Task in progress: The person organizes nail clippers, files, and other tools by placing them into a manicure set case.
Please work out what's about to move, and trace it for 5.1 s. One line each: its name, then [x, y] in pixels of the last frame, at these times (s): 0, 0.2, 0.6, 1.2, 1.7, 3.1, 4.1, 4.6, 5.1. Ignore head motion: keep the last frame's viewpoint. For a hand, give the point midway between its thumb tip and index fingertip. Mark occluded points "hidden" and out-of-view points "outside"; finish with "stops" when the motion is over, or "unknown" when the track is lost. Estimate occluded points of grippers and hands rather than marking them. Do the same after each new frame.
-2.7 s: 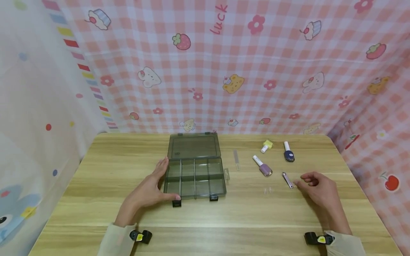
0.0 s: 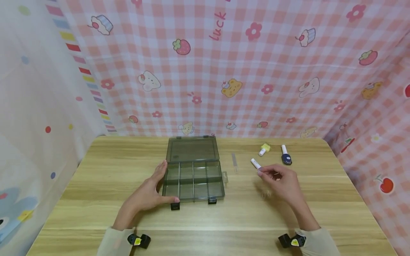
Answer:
small clear plastic nail piece: hidden hidden [236, 169] [218, 165] [205, 165] [200, 168] stops
right hand: [256, 170] [249, 169] [233, 168] [218, 165] [206, 165] [194, 160] [225, 155] [247, 153] [263, 157]

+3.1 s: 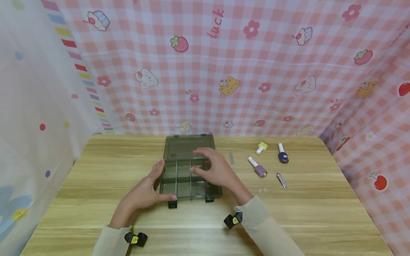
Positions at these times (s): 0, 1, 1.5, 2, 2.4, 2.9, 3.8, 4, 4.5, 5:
metal nail clipper: [282, 181] [282, 181] [282, 181] [282, 181] [282, 181] [282, 181] [281, 178] [281, 178] [278, 172] [272, 168]
right hand: [191, 159] [222, 153] [244, 152] [260, 155] [269, 159] [274, 168] [275, 175] [275, 175] [272, 170] [266, 167]

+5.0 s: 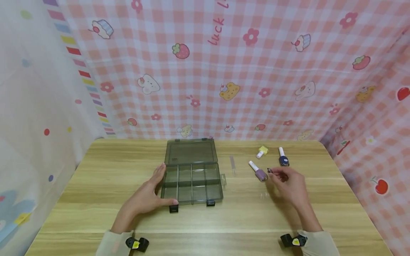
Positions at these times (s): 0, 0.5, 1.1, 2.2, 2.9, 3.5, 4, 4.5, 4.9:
metal nail clipper: [272, 172] [257, 170] [238, 168] [203, 177] [187, 183] [186, 194] stops
right hand: [267, 171] [252, 169] [234, 167] [201, 176] [185, 182] [188, 178] [196, 173] [211, 164] [223, 158]

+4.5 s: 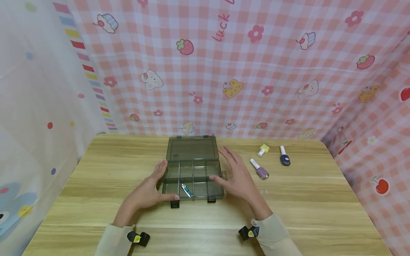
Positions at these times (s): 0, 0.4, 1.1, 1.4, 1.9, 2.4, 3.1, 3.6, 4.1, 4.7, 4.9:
translucent nail file: [234, 162] [234, 162] [234, 162] [234, 162] [233, 161] [233, 161] [233, 162] [232, 160] [226, 162] [215, 168] [212, 170]
right hand: [213, 161] [224, 156] [231, 158] [231, 162] [233, 162] [233, 163] [234, 163] [233, 163] [228, 165] [219, 170] [216, 173]

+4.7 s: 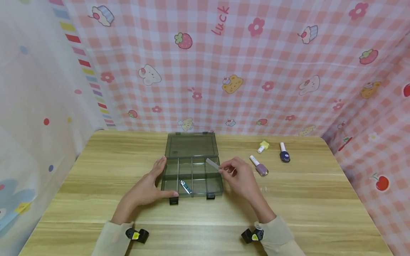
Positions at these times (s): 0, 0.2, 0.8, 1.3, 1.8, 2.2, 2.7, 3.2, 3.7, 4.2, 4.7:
translucent nail file: [214, 165] [211, 167] [203, 182] [206, 185] stops
purple nail polish bottle: [259, 166] [259, 166] [259, 166] [259, 166] [259, 166] [259, 166] [259, 166] [259, 166] [259, 166] [257, 165] [251, 163]
right hand: [218, 168] [215, 170] [209, 176] [212, 171] [224, 165] [233, 161] [246, 158] [256, 160] [256, 166] [255, 164] [249, 164]

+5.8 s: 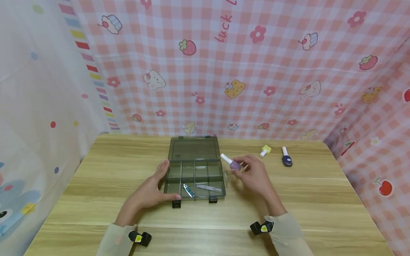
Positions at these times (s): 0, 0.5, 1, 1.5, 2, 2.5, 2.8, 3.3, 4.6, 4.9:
purple nail polish bottle: [231, 162] [220, 161] [213, 165] [208, 172] stops
right hand: [230, 163] [220, 163] [213, 166] [213, 164] [221, 157] [236, 151] [247, 147] [262, 145] [280, 156] [281, 156]

